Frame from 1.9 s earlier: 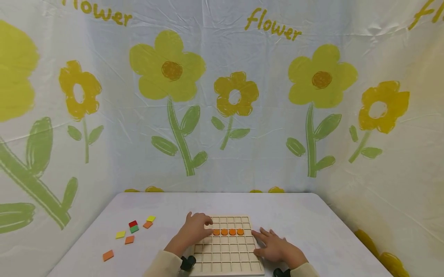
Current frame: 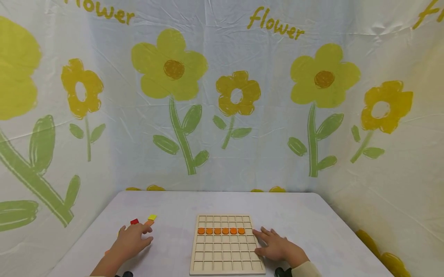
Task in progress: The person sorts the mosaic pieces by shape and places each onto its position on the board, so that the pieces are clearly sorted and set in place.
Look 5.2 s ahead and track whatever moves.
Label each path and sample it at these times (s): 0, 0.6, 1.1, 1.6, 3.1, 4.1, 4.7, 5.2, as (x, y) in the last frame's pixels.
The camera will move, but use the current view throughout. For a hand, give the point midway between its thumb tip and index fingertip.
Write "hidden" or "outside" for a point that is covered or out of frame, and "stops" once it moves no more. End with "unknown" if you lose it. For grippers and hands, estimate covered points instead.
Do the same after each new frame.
orange square tile: hidden hidden hidden hidden (155, 237) (181, 235) (192, 235) (198, 237)
left hand: (151, 239) (133, 244) (120, 249) unknown

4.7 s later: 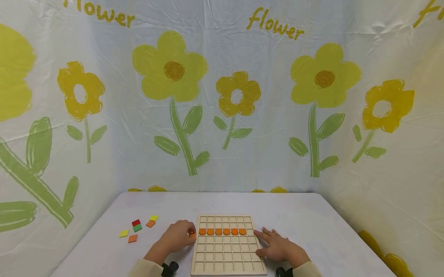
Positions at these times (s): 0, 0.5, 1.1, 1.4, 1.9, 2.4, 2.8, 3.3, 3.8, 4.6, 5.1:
orange square tile: (193, 236) (199, 238) stops
left hand: (195, 240) (201, 240) (205, 241) (205, 241) (205, 242) (198, 238) (186, 235) (164, 235) (146, 238) (137, 244) (136, 244)

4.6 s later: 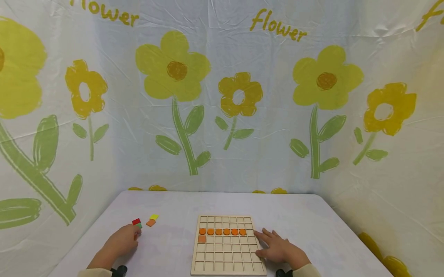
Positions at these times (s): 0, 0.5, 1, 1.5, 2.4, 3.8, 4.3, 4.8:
orange square tile: (135, 237) (136, 238) (137, 236) (148, 234) (178, 233) (204, 237) (209, 239) (211, 239)
left hand: (138, 242) (137, 242) (139, 240) (150, 238) (180, 237) (207, 239) (213, 240) (213, 241)

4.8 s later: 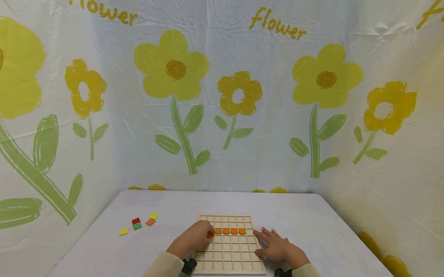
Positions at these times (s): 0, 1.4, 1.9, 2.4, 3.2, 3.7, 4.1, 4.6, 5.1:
left hand: (213, 240) (205, 235) (194, 228) (182, 225) (165, 222) (157, 221) (153, 223) stops

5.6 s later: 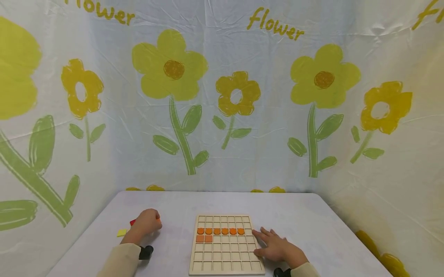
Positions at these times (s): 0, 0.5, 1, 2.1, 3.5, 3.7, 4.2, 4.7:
orange square tile: (158, 219) (170, 220) (183, 223) (205, 232) (218, 238) stops
left hand: (159, 225) (171, 222) (184, 226) (207, 234) (218, 243) stops

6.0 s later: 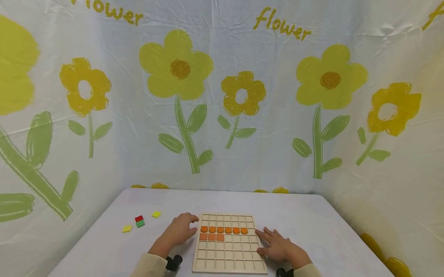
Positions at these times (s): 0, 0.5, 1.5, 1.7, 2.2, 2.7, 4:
green square tile: (140, 224) (140, 224) hidden hidden (144, 223) (143, 223) (154, 225)
left hand: (198, 227) (181, 226) (151, 227) (147, 227) (144, 227) (144, 227) (153, 229)

